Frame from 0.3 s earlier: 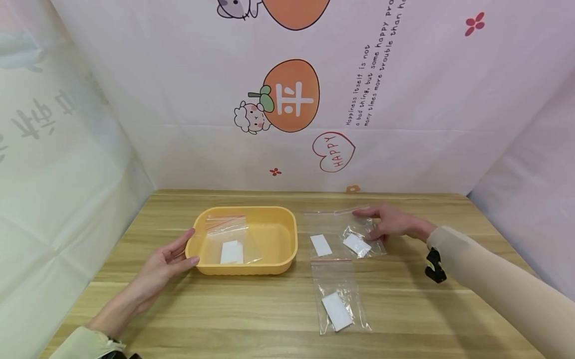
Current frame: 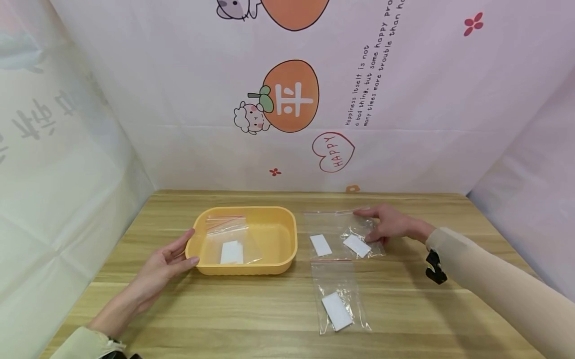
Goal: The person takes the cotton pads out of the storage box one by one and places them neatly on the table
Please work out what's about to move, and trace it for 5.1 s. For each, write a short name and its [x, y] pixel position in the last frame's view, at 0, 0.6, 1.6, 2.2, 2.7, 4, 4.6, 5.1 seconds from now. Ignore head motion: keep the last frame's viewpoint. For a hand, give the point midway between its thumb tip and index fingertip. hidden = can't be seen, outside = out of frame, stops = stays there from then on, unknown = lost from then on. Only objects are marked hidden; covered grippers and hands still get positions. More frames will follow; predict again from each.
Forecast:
right hand: [365, 227] [366, 226] [365, 233] [370, 232] [352, 218] [282, 216] [260, 230] [254, 237]

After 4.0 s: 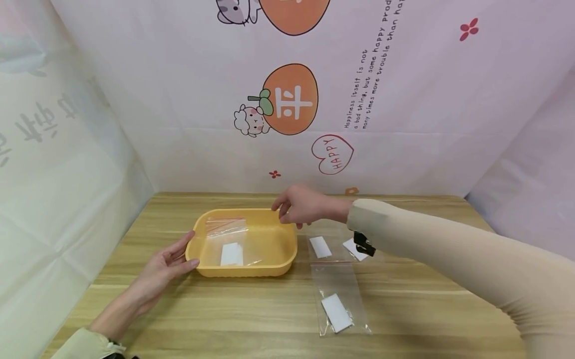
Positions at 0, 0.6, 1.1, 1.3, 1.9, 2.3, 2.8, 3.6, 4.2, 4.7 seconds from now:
clear zip bag with cotton pad: [230, 246] [230, 246] [230, 246] [228, 246] [218, 240] [219, 243] [219, 242] [231, 235] [257, 219] [282, 216]
right hand: [282, 217] [260, 231] [253, 238] [252, 239] [228, 228] [225, 232] [230, 233] [246, 228] [265, 213] [294, 208]

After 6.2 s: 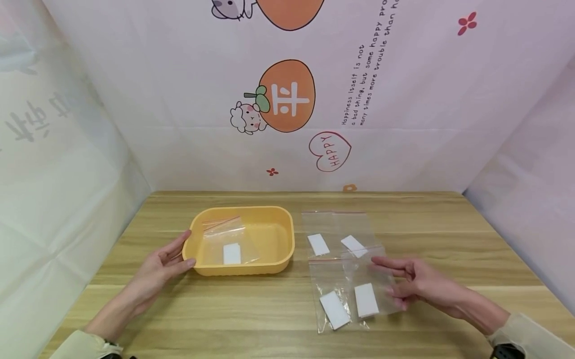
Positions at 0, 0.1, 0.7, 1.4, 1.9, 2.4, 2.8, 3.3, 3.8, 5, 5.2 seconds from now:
clear zip bag with cotton pad: [371, 284] [372, 285] [377, 288] [379, 291] [379, 292] stops
right hand: [385, 274] [387, 276] [391, 282] [391, 285] [390, 287] [391, 287] [395, 286] [403, 274] [368, 244] [256, 225] [248, 230]

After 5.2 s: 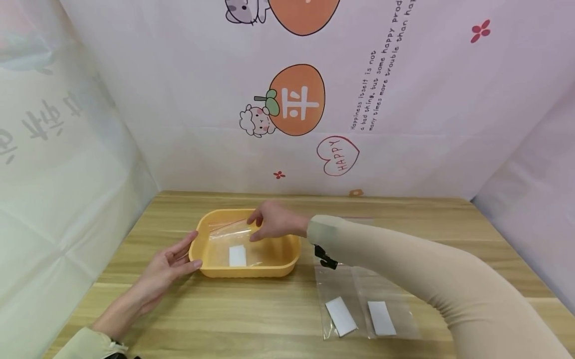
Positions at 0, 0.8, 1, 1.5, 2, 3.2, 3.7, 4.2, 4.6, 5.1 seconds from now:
clear zip bag with cotton pad: [235, 244] [234, 245] [234, 245] [234, 246] [231, 246] [232, 233] [248, 216] [283, 203] [316, 204] [360, 214]
right hand: [255, 232] [251, 246] [250, 244] [251, 237] [247, 232] [239, 227] [251, 212] [285, 199] [319, 201] [362, 210]

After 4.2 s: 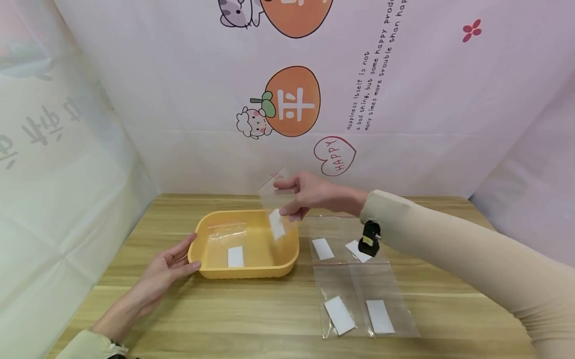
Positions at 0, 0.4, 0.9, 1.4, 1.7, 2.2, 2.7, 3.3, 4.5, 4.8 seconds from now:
clear zip bag with cotton pad: [279, 203] [312, 204] [356, 213] [381, 227] [388, 232] [393, 235] [395, 237] [395, 239] [388, 237] [388, 237]
right hand: [282, 200] [316, 201] [359, 209] [386, 220] [394, 225] [397, 228] [399, 233] [399, 235] [368, 217] [337, 219]

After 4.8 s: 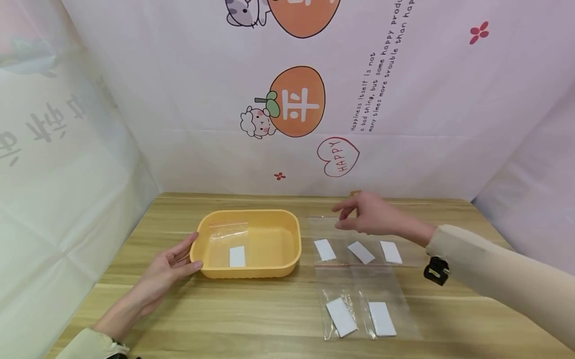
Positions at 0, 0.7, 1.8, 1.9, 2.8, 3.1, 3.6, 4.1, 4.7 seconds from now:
right hand: [340, 220] [270, 227] [250, 244] [249, 245] [250, 247] [245, 245] [246, 245] [247, 240] [239, 238]

